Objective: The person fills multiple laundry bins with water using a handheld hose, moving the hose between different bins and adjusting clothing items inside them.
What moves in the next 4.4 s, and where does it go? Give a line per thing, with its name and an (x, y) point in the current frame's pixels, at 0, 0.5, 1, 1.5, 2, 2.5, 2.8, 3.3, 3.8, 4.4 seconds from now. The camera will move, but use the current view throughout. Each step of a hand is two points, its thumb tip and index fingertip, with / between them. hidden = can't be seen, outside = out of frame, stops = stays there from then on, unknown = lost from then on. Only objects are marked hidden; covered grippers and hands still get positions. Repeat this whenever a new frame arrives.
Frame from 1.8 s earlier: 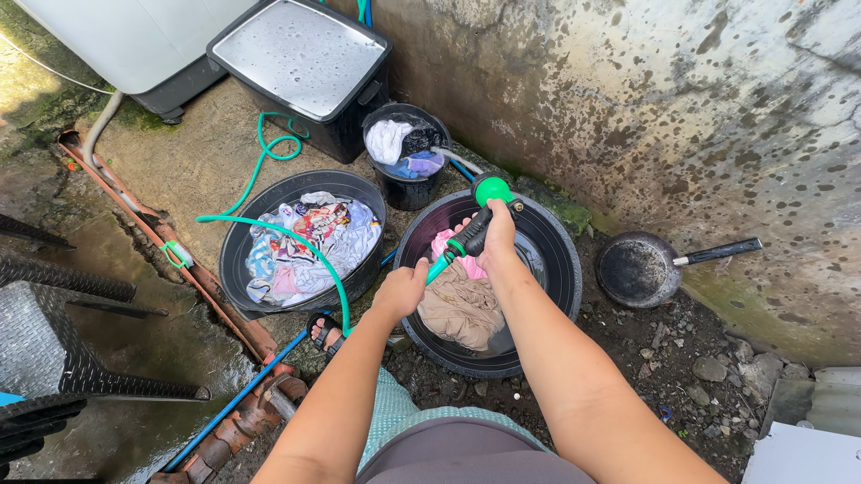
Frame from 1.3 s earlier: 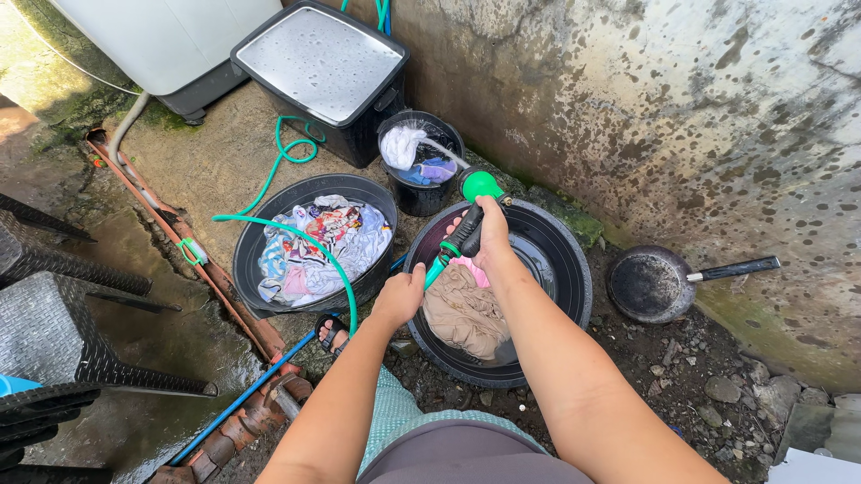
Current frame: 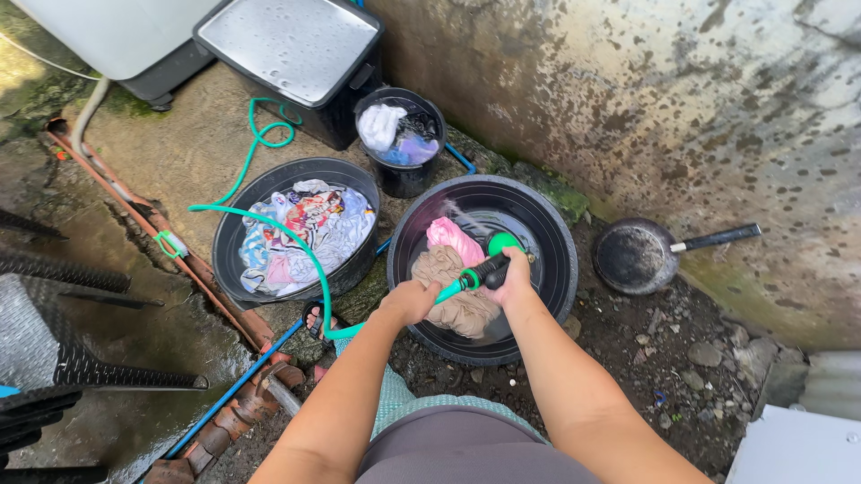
green garden hose with spray nozzle: (486, 269) (509, 309) (510, 296) (502, 295) (523, 314) (545, 308) (533, 299) (519, 292) (505, 291) (537, 329)
left hand: (437, 282)/(424, 313) (464, 309)/(443, 339) (462, 305)/(444, 334) (455, 299)/(433, 328) (479, 309)/(456, 334) (491, 310)/(479, 330) (479, 310)/(463, 335) (466, 314)/(452, 340) (457, 319)/(442, 346) (483, 321)/(470, 342)
right hand: (505, 249)/(488, 257) (529, 296)/(508, 300) (529, 280)/(510, 285) (520, 279)/(499, 283) (539, 304)/(519, 307) (567, 293)/(547, 297) (551, 285)/(532, 289) (535, 274)/(514, 282) (518, 272)/(498, 282) (556, 316)/(536, 319)

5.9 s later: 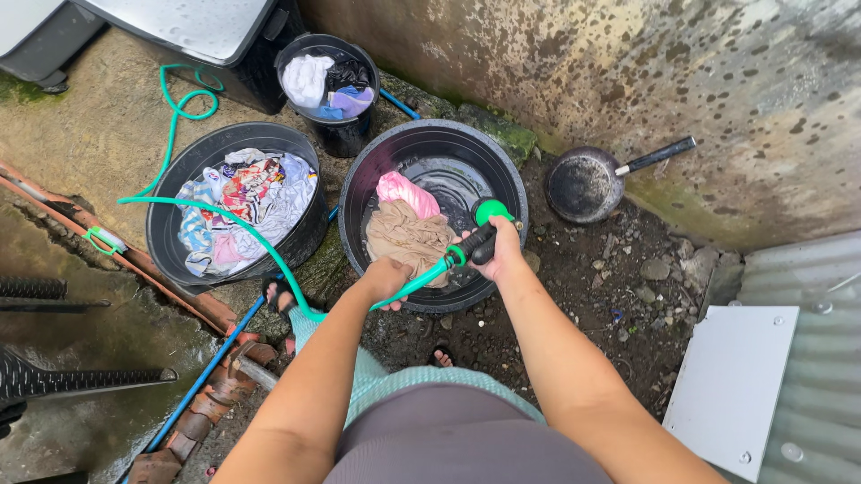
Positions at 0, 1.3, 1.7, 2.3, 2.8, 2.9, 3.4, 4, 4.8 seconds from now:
green garden hose with spray nozzle: (475, 239) (293, 197) (278, 181) (236, 125) (147, 68) (122, 49) (80, 26) (110, 118) (142, 131)
green scrub brush with white bristles: (105, 241) (105, 241) (105, 241) (105, 241) (105, 241) (105, 241) (105, 241) (154, 182) (189, 194)
left hand: (409, 268)/(408, 286) (204, 322)/(194, 319) (128, 254)/(121, 253) (57, 141)/(63, 120) outside outside (106, 167)/(105, 169) (136, 163)/(134, 170) (158, 181)/(145, 187)
right hand: (492, 218)/(477, 228) (317, 165)/(303, 182) (319, 166)/(303, 171) (295, 128)/(279, 132) (197, 60)/(190, 68) (153, 35)/(150, 47) (63, 24)/(84, 34) (113, 118)/(121, 116) (144, 123)/(150, 127)

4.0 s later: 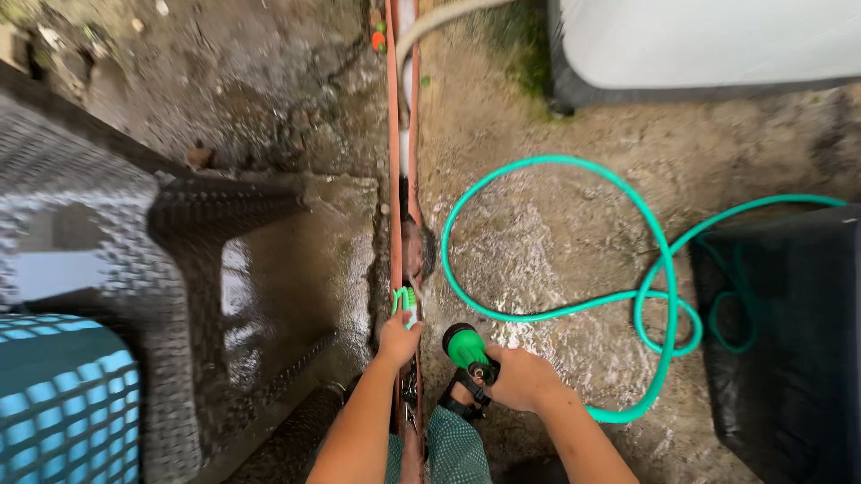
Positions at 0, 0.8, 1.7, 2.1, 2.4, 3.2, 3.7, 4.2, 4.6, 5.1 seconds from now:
green garden hose with spray nozzle: (474, 360) (476, 341) (485, 394) (581, 445) outside outside outside outside outside outside
green scrub brush with white bristles: (406, 305) (415, 300) (378, 260) (398, 262) (416, 268) (721, 439) outside outside outside outside
left hand: (420, 322)/(407, 313) (409, 300)/(391, 288) (371, 265)/(359, 249) (381, 263)/(368, 254) (396, 262)/(387, 249) (666, 401)/(676, 373) outside outside outside outside
right hand: (483, 386)/(489, 363) (494, 354)/(488, 338) (505, 482)/(494, 422) outside/(598, 453) outside outside outside outside outside outside

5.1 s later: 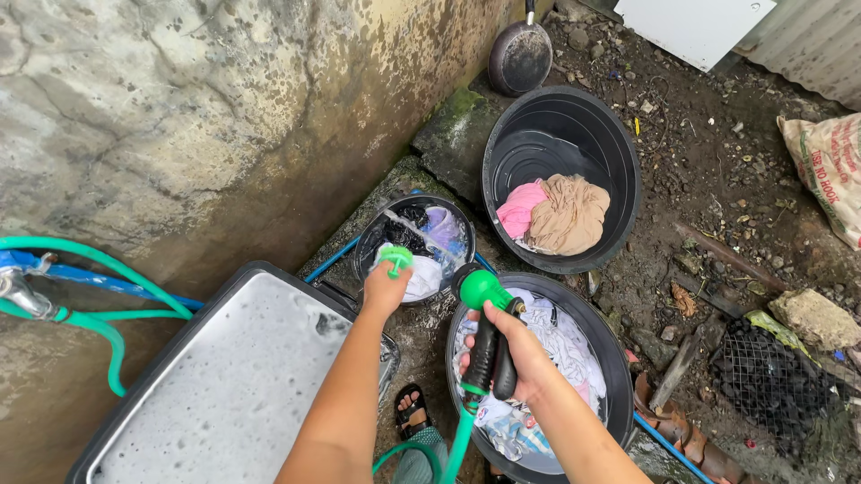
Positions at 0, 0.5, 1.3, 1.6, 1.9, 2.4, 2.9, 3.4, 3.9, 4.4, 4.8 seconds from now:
green garden hose with spray nozzle: (486, 329) (454, 319) (482, 330) (511, 357) (492, 358) (501, 371) (503, 365) (519, 357) (450, 297) (304, 296) (219, 308)
green scrub brush with white bristles: (394, 259) (405, 242) (380, 252) (373, 247) (420, 256) stops
left hand: (406, 270)/(397, 267) (403, 254)/(403, 248) (384, 258)/(375, 249) (388, 257)/(374, 245) (459, 275)/(452, 289) (525, 307)/(529, 316) (538, 312)/(538, 328) (501, 273)/(521, 282) (439, 292)/(454, 296) (252, 378)/(297, 400) (224, 347)/(248, 347)
right hand: (487, 306)/(471, 320) (451, 305)/(438, 317) (488, 312)/(476, 324) (519, 338)/(504, 349) (500, 342)/(486, 351) (506, 356)/(490, 363) (518, 348)/(494, 356) (538, 337)/(515, 344) (461, 268)/(442, 285) (292, 257)/(295, 282) (236, 423)/(247, 405)

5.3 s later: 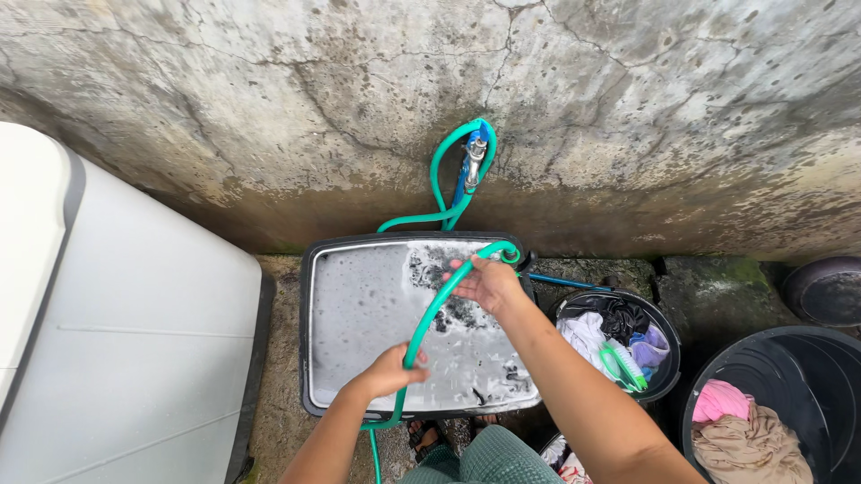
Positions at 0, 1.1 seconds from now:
green garden hose with spray nozzle: (500, 251) (522, 225)
left hand: (426, 368)/(423, 357) (391, 160)/(386, 153)
right hand: (476, 258)/(468, 261) (538, 137)/(545, 130)

